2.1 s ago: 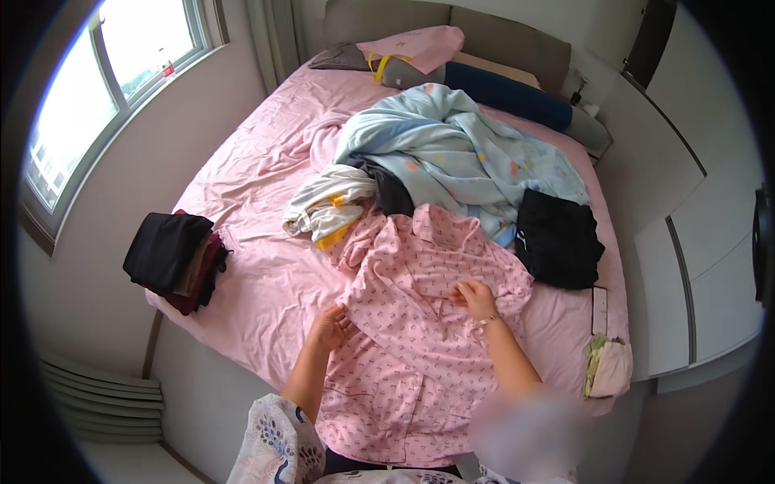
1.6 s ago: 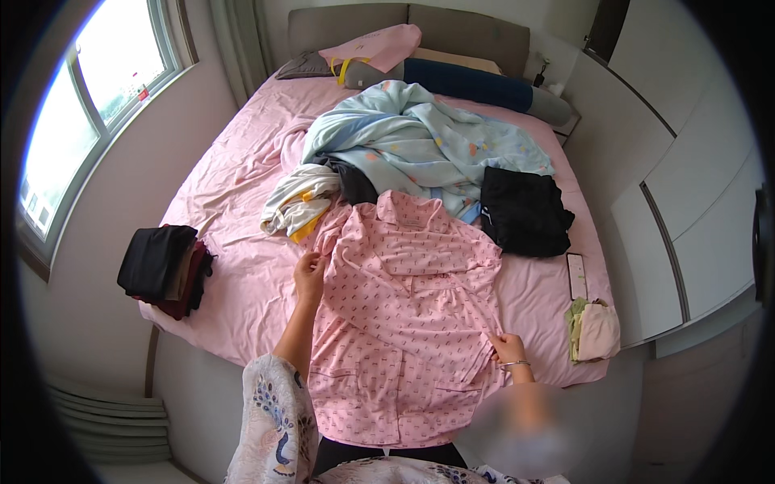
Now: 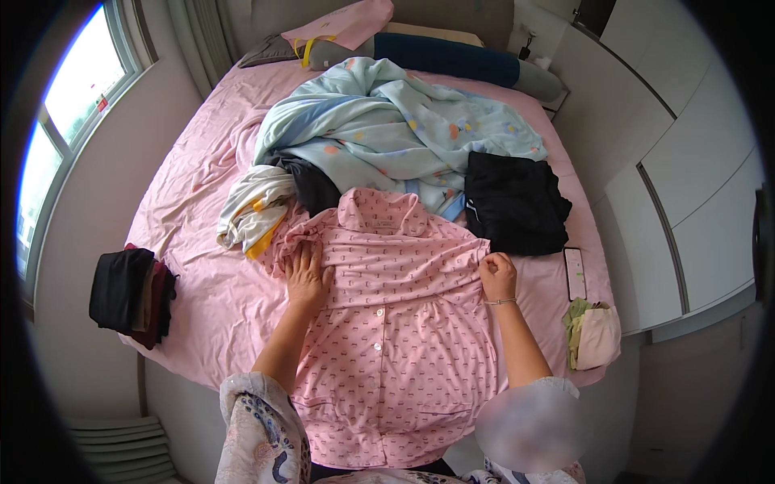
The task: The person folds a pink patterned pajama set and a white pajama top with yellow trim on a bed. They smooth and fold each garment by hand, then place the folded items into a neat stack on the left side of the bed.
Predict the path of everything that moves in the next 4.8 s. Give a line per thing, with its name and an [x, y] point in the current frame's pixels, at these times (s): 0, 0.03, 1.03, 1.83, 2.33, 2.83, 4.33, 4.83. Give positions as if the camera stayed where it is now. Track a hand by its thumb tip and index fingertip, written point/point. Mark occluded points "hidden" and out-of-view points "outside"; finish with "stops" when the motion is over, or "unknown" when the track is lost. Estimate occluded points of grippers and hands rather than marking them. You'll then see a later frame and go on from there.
pink patterned pajama top: [390, 321] [391, 321] [386, 323] [385, 336] [380, 350] [381, 358] [383, 307] [384, 356]
left hand: [332, 269]/[319, 242] [331, 269]/[318, 242] [319, 302]/[309, 274] [302, 422]/[306, 416] [286, 431]/[290, 420] [278, 428]/[291, 416] [287, 365]/[290, 363] [273, 412]/[275, 401]
right hand: [486, 262]/[488, 264] [486, 261]/[488, 263] [470, 296]/[471, 277] [469, 414]/[471, 413] [482, 419]/[478, 411] [495, 414]/[487, 412] [486, 372]/[484, 371] [507, 415]/[506, 406]

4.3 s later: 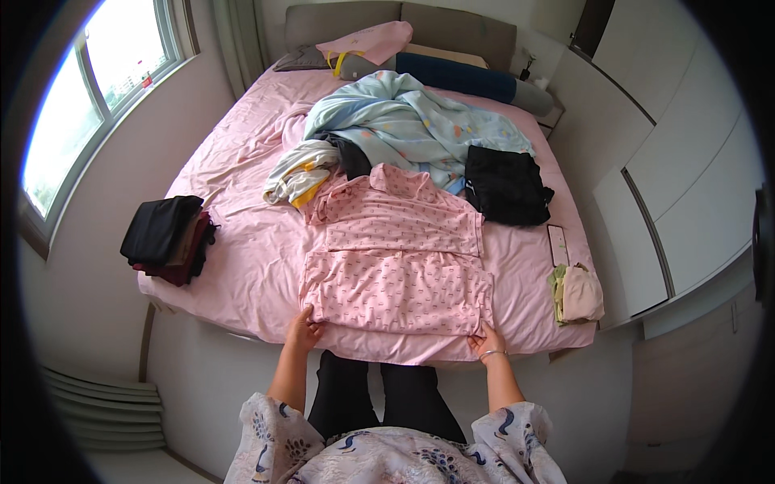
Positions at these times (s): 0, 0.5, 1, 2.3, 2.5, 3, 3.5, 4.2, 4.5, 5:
pink patterned pajama top: [397, 257] [398, 287] [399, 291] [401, 267] [399, 268] [393, 297] [366, 296] [363, 295] [368, 293] [396, 289]
left hand: [309, 307]/[311, 308] [294, 342]/[296, 334] [299, 297]/[307, 293] [320, 268]/[299, 257] [325, 268]/[325, 273] [311, 307]/[310, 304] [305, 301]/[308, 302] [309, 303]/[312, 303] [315, 298]/[313, 295] [406, 320]/[402, 301]
right hand: [483, 320]/[480, 323] [503, 352]/[502, 347] [511, 309]/[507, 306] [489, 289]/[503, 283] [483, 288]/[483, 293] [475, 318]/[474, 315] [419, 308]/[416, 295] [384, 303]/[391, 279] [434, 309]/[442, 289] [448, 309]/[450, 303]

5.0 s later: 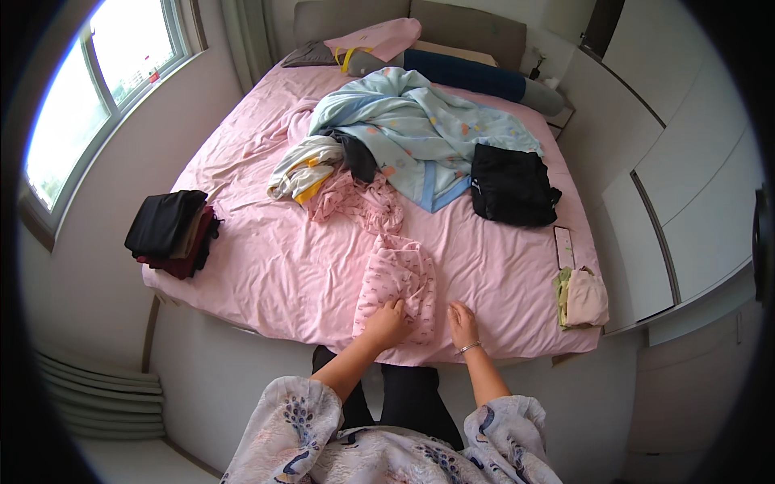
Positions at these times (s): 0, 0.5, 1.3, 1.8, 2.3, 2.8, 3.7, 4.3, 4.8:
pink patterned pajama top: [397, 288] [395, 289] [394, 292] [398, 301] [356, 290] [168, 190] [163, 218] stops
pink patterned pajama pants: [360, 201] [360, 201] [360, 201] [360, 201] [360, 201] [360, 201] [360, 201] [362, 208] [364, 248]
left hand: [407, 320]/[403, 300] [406, 284]/[396, 259] [350, 324]/[351, 319] [357, 333]/[366, 329] [343, 312]/[340, 305] [147, 222]/[151, 210] [216, 269]/[215, 267] [371, 228]/[372, 218] [378, 358]/[368, 353]
right hand: [450, 309]/[452, 304] [448, 315]/[452, 308] [430, 286]/[426, 288] [429, 300]/[429, 297] [380, 294]/[394, 272] [179, 207]/[193, 177] [356, 280]/[354, 280] [401, 290]/[396, 290] [373, 280]/[399, 260]

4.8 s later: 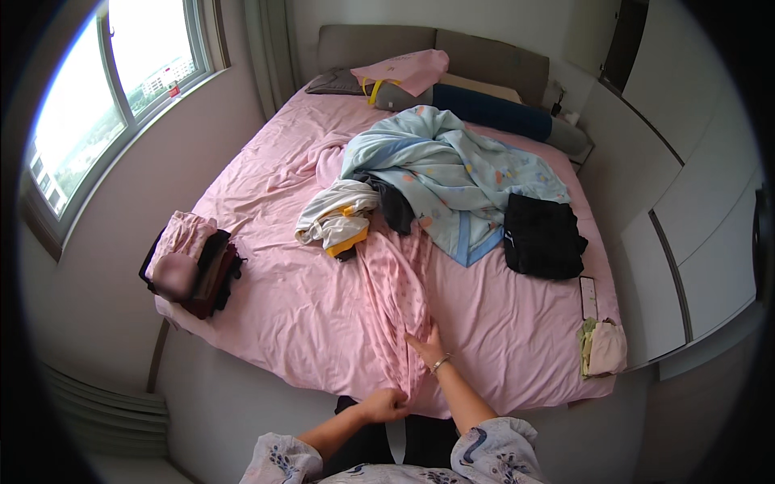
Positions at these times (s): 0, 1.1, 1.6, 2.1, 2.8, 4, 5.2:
pink patterned pajama pants: [396, 302] [420, 408] [397, 355] [376, 331] [412, 361] [430, 334] [452, 354]
left hand: [408, 411]/[398, 406] [360, 481]/[367, 464] [321, 351]/[307, 327] [296, 340]/[270, 323] [309, 333]/[300, 311] [323, 353]/[315, 354] [384, 391]/[382, 384]
right hand: [405, 335]/[431, 314] [445, 482]/[431, 478] [420, 337]/[422, 309] [420, 295]/[408, 278] [518, 370]/[525, 363] [509, 363]/[514, 358] [374, 329]/[379, 322]

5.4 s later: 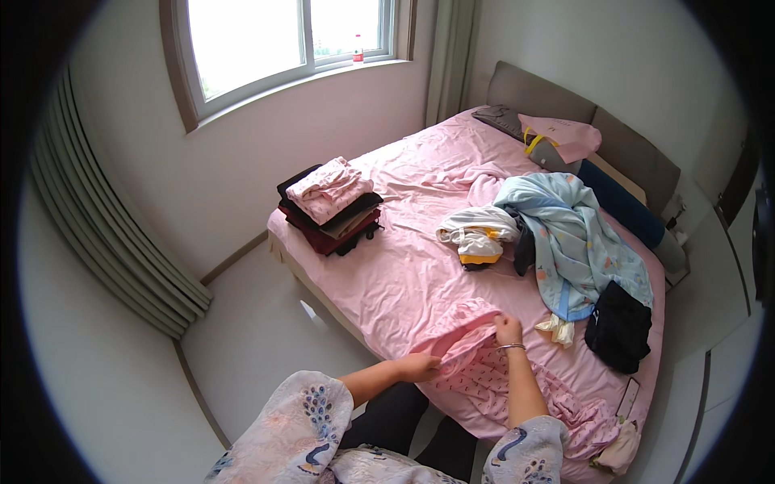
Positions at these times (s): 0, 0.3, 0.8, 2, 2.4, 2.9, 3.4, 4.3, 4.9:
pink patterned pajama pants: [503, 381] [481, 358] [482, 371] [487, 368] [492, 371] [494, 365] [492, 366] [481, 375] [471, 361]
left hand: [432, 375]/[431, 370] [413, 314]/[406, 313] [385, 322]/[381, 314] [385, 232]/[378, 237] [371, 275]/[369, 272] [369, 288]/[370, 293] [376, 292]/[375, 298] [326, 282]/[332, 282] [412, 284]/[415, 270]
right hand: [494, 317]/[492, 320] [480, 277]/[482, 262] [528, 425]/[526, 422] [583, 435]/[592, 440] [587, 436]/[600, 436] [578, 440]/[582, 439] [590, 444]/[584, 448] [569, 463]/[569, 463] [591, 414]/[591, 419]

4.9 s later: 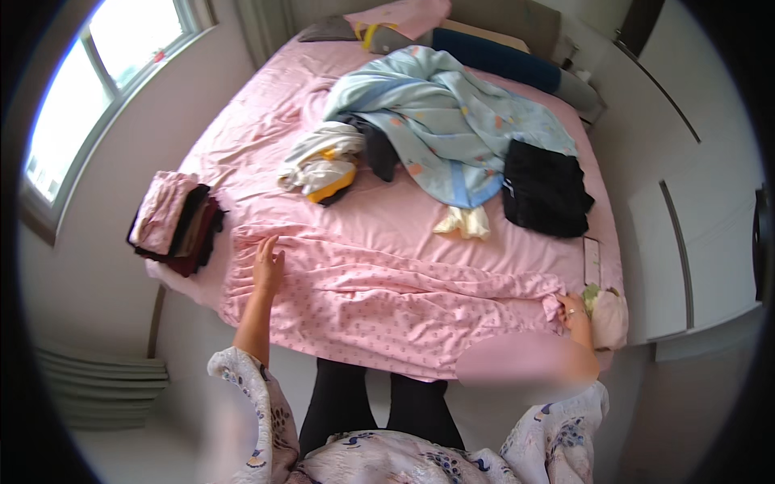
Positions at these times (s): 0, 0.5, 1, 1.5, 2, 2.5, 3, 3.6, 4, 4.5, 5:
pink patterned pajama pants: [381, 302] [408, 305] [402, 306] [390, 307] [397, 292] [406, 280] [406, 283] [393, 274] [394, 278] [409, 290] [408, 299]
left hand: [278, 255]/[274, 238] [267, 235]/[266, 230] [260, 252]/[260, 243] [294, 253]/[294, 243] [272, 227]/[273, 225] [328, 208]/[321, 189] [306, 326]/[305, 318] [377, 322]/[379, 309] [409, 309]/[412, 300] [390, 310]/[389, 305] [384, 315]/[380, 314]
right hand: [557, 293]/[560, 298] [570, 306]/[572, 298] [555, 291]/[554, 292] [561, 284]/[563, 285] [620, 277]/[624, 270] [590, 256]/[603, 244] [565, 347]/[564, 346] [562, 329]/[561, 332] [556, 329]/[560, 316] [591, 348]/[594, 340] [607, 369]/[609, 365]

